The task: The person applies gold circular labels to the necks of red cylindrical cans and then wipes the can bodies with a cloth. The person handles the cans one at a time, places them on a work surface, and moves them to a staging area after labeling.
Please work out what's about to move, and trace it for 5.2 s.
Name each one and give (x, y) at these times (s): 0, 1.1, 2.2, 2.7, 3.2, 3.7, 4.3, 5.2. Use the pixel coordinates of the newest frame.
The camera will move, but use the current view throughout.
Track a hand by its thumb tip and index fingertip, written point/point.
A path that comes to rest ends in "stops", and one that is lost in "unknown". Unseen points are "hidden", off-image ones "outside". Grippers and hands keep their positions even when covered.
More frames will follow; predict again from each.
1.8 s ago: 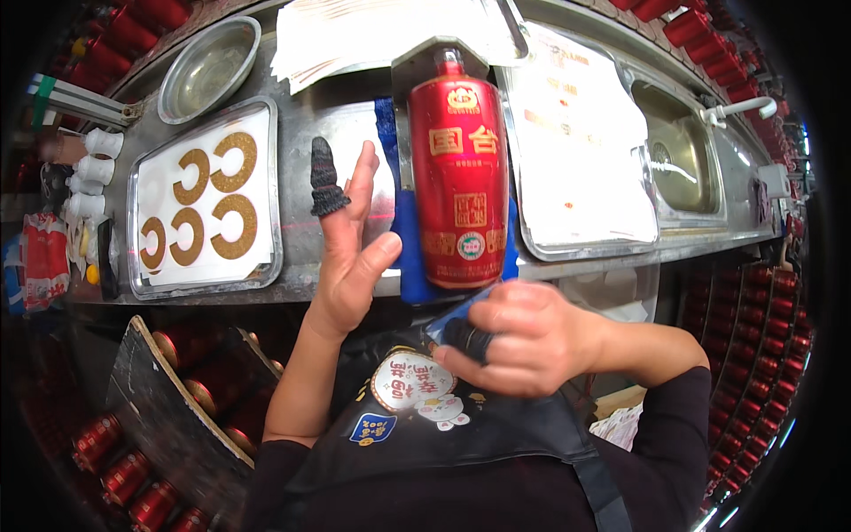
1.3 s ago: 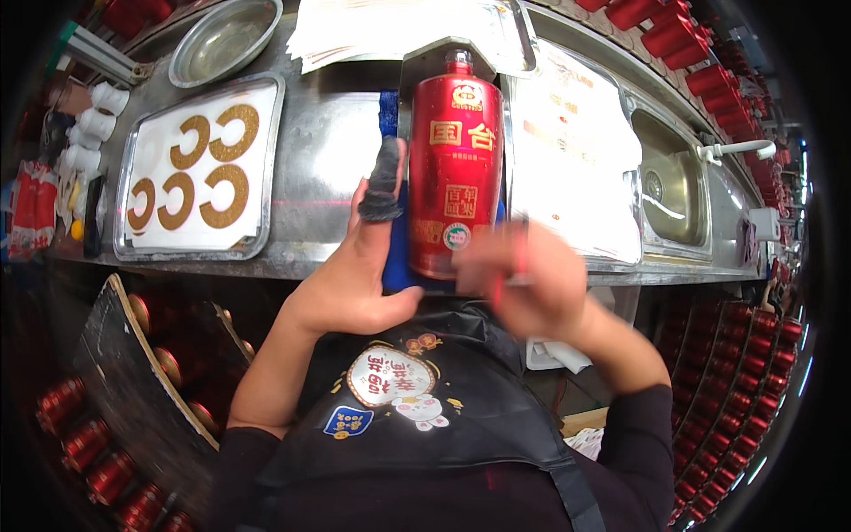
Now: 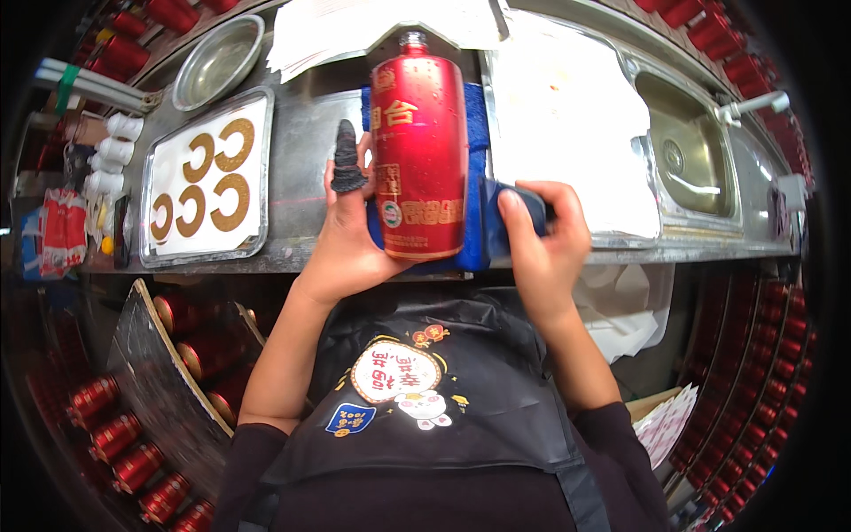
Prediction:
red bottle with gold labels: (419, 153) (430, 151) (425, 148) (428, 146) (435, 147) (424, 154) (420, 154) (415, 156)
small blue squeegee: (500, 219) (454, 226) (431, 264) (460, 260) (445, 196) (438, 221) (430, 252) (477, 227)
left hand: (440, 254)/(389, 136) (453, 254)/(392, 149) (460, 248)/(406, 152) (453, 271)/(429, 202) (442, 258)/(382, 169) (452, 274)/(370, 150) (428, 264)/(368, 151) (425, 247)/(381, 163)
right hand: (494, 198)/(507, 187) (461, 247)/(469, 222) (440, 258)/(455, 242) (467, 261)/(474, 241) (459, 201)/(447, 192) (445, 158)/(440, 144) (443, 228)/(435, 220) (497, 205)/(507, 197)

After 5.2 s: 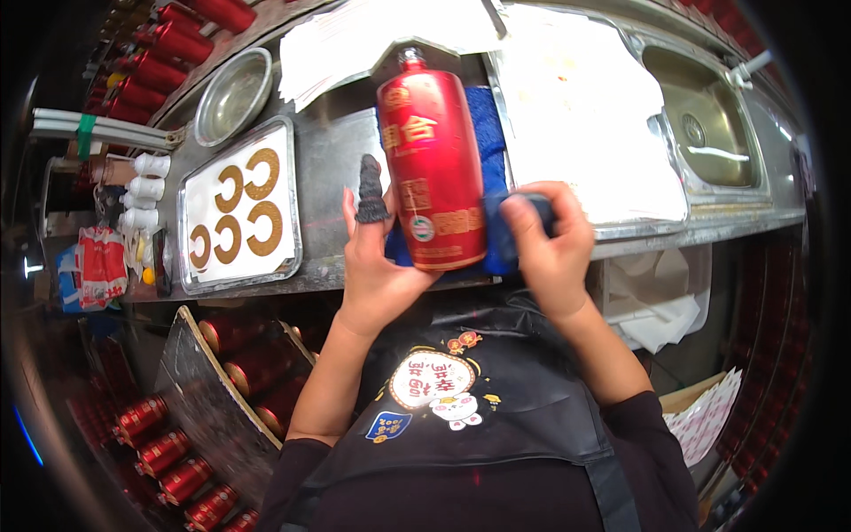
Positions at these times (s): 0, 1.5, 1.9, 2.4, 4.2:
red bottle with gold labels: (432, 166) (407, 226) outside outside hidden
left hand: (453, 253)/(401, 178) (295, 135)/(299, 120) outside outside (192, 410)/(149, 394)
right hand: (516, 204)/(526, 195) (483, 317)/(444, 201) (344, 310)/(262, 319) (313, 200)/(276, 185) (739, 333)/(765, 316)

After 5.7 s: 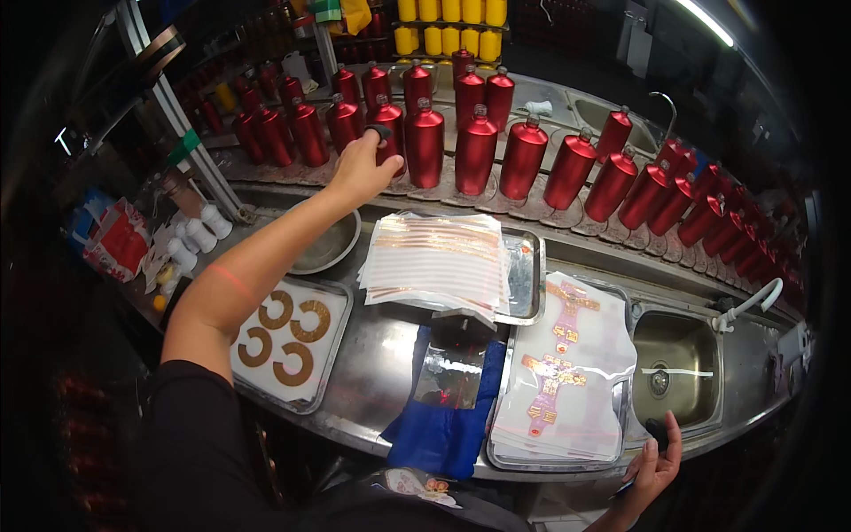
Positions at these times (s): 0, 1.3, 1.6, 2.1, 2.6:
small blue squeegee: (624, 487) hidden (404, 456) hidden hidden
plain red bottle: (387, 137) (403, 317) (356, 324) (292, 321) (307, 327)
left hand: (399, 157)/(381, 142) (329, 218)/(352, 223) (301, 251)/(337, 258) (313, 315)/(286, 268) (296, 354)/(272, 269)
right hand: (654, 438)/(673, 412) (461, 402)/(462, 320) (367, 387)/(391, 321) (336, 424)/(338, 361) (379, 413)/(390, 361)

